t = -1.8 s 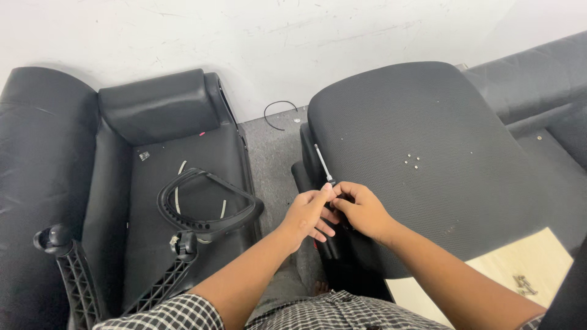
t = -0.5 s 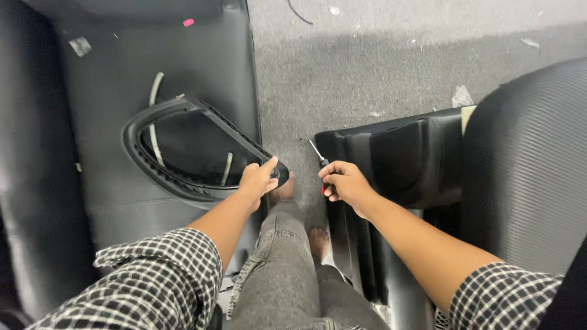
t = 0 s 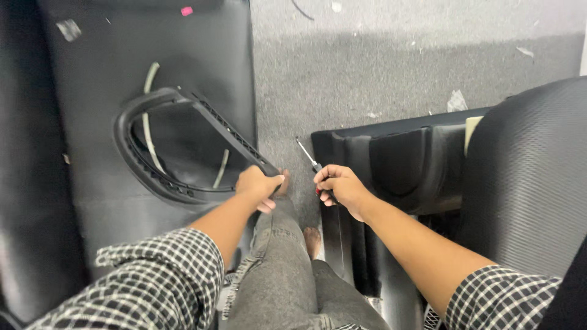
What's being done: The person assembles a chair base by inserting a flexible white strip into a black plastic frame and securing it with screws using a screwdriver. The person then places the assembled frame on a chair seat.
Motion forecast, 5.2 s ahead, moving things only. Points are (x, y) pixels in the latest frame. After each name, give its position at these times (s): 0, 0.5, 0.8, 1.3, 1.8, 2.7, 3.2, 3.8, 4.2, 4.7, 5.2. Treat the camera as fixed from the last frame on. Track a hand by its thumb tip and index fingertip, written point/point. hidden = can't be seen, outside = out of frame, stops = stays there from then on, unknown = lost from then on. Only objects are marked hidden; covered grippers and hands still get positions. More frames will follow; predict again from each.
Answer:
black-handled screwdriver: (316, 167) (341, 141) (393, 125) outside outside outside (403, 179) (344, 158) (346, 153) (353, 154) (356, 144)
black plastic loop frame: (156, 174) (180, 160) (227, 79) outside outside outside outside stops
curved white strip: (148, 133) (148, 133) (148, 133) (148, 133) (148, 133) (148, 133) (148, 133) (148, 133) (163, 156) (140, 158) (161, 126)
left hand: (280, 179)/(271, 186) (284, 189)/(269, 186) (344, 188)/(323, 167) (466, 266)/(468, 238) (524, 318)/(533, 287) (524, 248)/(517, 176) (365, 186)/(344, 170) (271, 184)/(258, 174) (249, 179)/(243, 172) (229, 172)/(227, 164) (262, 164)/(263, 160)
right hand: (321, 185)/(318, 183) (347, 169)/(348, 145) (376, 151)/(374, 142) (532, 206)/(540, 203) (566, 255)/(568, 260) (566, 236)/(564, 222) (395, 198)/(391, 203) (342, 174)/(342, 180) (343, 165)/(346, 176) (352, 163)/(348, 171) (354, 155)/(351, 166)

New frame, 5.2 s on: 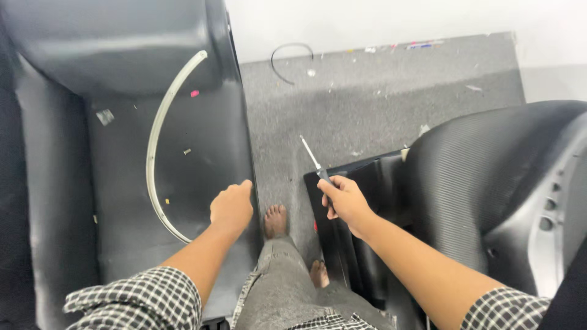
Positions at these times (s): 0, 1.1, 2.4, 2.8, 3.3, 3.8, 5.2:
black-handled screwdriver: (322, 172) (464, 200) (503, 215) (519, 226) (560, 221) (502, 210) (562, 188)
curved white strip: (150, 170) hidden outside outside hidden hidden outside
left hand: (243, 196)/(245, 192) (419, 225)/(416, 213) (376, 218)/(362, 230) (359, 189)/(386, 226) (353, 209)/(397, 217) (348, 162)/(376, 152) (338, 221)/(344, 215)
right hand: (321, 182)/(320, 192) (434, 218)/(427, 226) (474, 230)/(461, 233) (490, 238)/(469, 237) (509, 238)/(519, 211) (490, 242)/(480, 230) (544, 212)/(557, 196)

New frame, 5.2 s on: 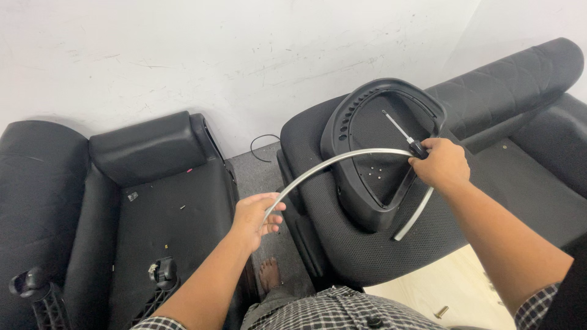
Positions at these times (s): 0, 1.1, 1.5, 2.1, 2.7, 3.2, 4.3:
black-handled screwdriver: (413, 144) (417, 157) (401, 176) (385, 181) (437, 152) (454, 144) (442, 164)
black plastic loop frame: (346, 115) (346, 115) (346, 115) (346, 115) (331, 118) (342, 110) (349, 103)
curved white strip: (362, 152) (355, 128) (347, 123) (360, 112) (356, 108) (366, 119) (370, 122)
left hand: (273, 200)/(280, 198) (289, 193)/(294, 208) (283, 192)/(289, 206) (301, 177)/(311, 188) (307, 168)/(316, 179) (338, 182)/(313, 181) (311, 155)/(317, 171)
right hand: (411, 162)/(418, 151) (416, 177)/(406, 170) (399, 191)/(391, 189) (374, 189)/(371, 192) (420, 154)/(420, 161) (431, 154)/(445, 154) (426, 171)/(435, 171)

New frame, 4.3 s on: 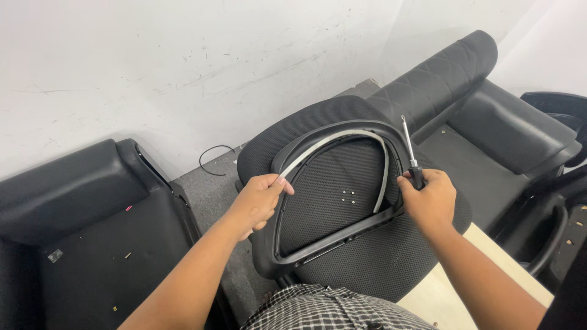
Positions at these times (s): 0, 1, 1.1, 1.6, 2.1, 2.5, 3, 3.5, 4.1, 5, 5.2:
black-handled screwdriver: (415, 168) (410, 158) (408, 159) (403, 158) (394, 156) (390, 161) (389, 161) (390, 164) (396, 163) (389, 168) (390, 169)
curved white strip: (339, 135) (333, 139) (332, 139) (330, 140) (327, 137) (327, 138) (325, 139) (324, 143) stops
left hand: (281, 181)/(289, 196) (282, 188)/(274, 188) (282, 193)/(277, 185) (285, 189)/(281, 176) (281, 185)/(278, 174) (283, 186)/(279, 175) (283, 187)/(278, 176) (287, 191)/(285, 184) (289, 184)/(286, 181) (287, 189)/(288, 175) (294, 192)/(290, 175)
right hand: (401, 177)/(409, 176) (400, 170)/(407, 168) (399, 171)/(406, 167) (396, 172)/(401, 165) (389, 169)/(396, 161) (392, 176)/(396, 156) (391, 178)/(395, 153) (399, 181)/(397, 156) (394, 180)/(398, 157) (392, 182)/(398, 162) (391, 183)/(398, 163)

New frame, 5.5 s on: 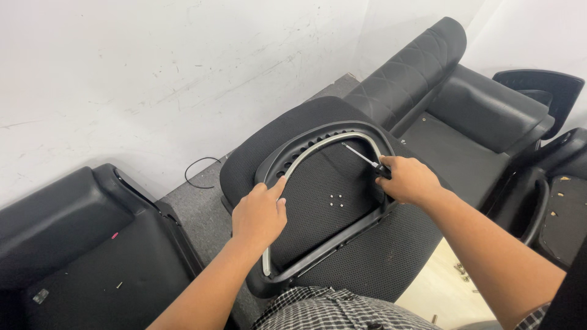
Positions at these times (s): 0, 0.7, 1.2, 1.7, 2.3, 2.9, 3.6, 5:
black-handled screwdriver: (378, 167) (378, 168) (377, 170) (376, 170) (353, 149) (350, 162) (351, 168) (349, 152)
left hand: (282, 202)/(283, 179) (288, 190)/(289, 167) (280, 195)/(287, 172) (281, 192)/(294, 163) (295, 182)/(301, 158) (293, 183)/(296, 163) (286, 191)/(291, 171) (293, 182)/(308, 151)
right hand: (380, 181)/(384, 160) (381, 183)/(385, 161) (381, 184)/(385, 161) (380, 186)/(385, 160) (347, 160)/(351, 172) (357, 156)/(354, 158) (362, 183)/(362, 192) (362, 166)/(364, 176)

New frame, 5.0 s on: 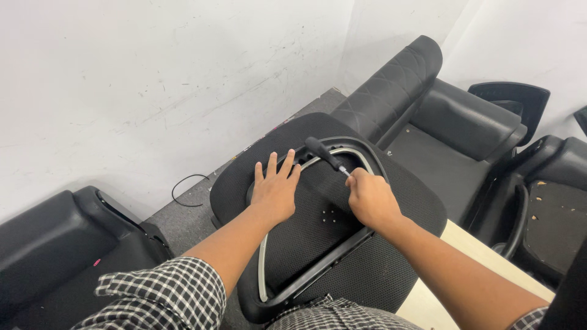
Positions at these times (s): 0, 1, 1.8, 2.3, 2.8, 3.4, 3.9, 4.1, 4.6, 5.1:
black-handled screwdriver: (338, 165) (349, 158) (345, 156) (344, 159) (335, 161) (322, 166) (332, 169) (333, 170) (332, 171) (337, 176)
black plastic loop frame: (297, 156) (293, 160) (291, 159) (286, 161) (291, 171) (287, 191) (293, 223) (291, 220) (292, 227) (294, 230)
curved white strip: (305, 165) (302, 168) (291, 173) (283, 178) (301, 192) (303, 214) (303, 219) (302, 218) (300, 221) (300, 225)
left hand: (283, 197)/(297, 165) (281, 203)/(293, 171) (283, 200)/(285, 167) (280, 198)/(278, 164) (313, 207)/(287, 177) (301, 200)/(284, 218) (303, 196)/(278, 191) (293, 182)/(276, 191) (290, 194)/(281, 211) (285, 197)/(274, 214)
right hand: (351, 178)/(354, 188) (363, 177)/(359, 180) (355, 171)/(356, 172) (356, 173)/(356, 175) (348, 171)/(350, 173) (338, 175)/(335, 182) (351, 183)/(349, 190) (352, 182)/(349, 189) (351, 184)/(350, 190) (354, 189)/(353, 195)

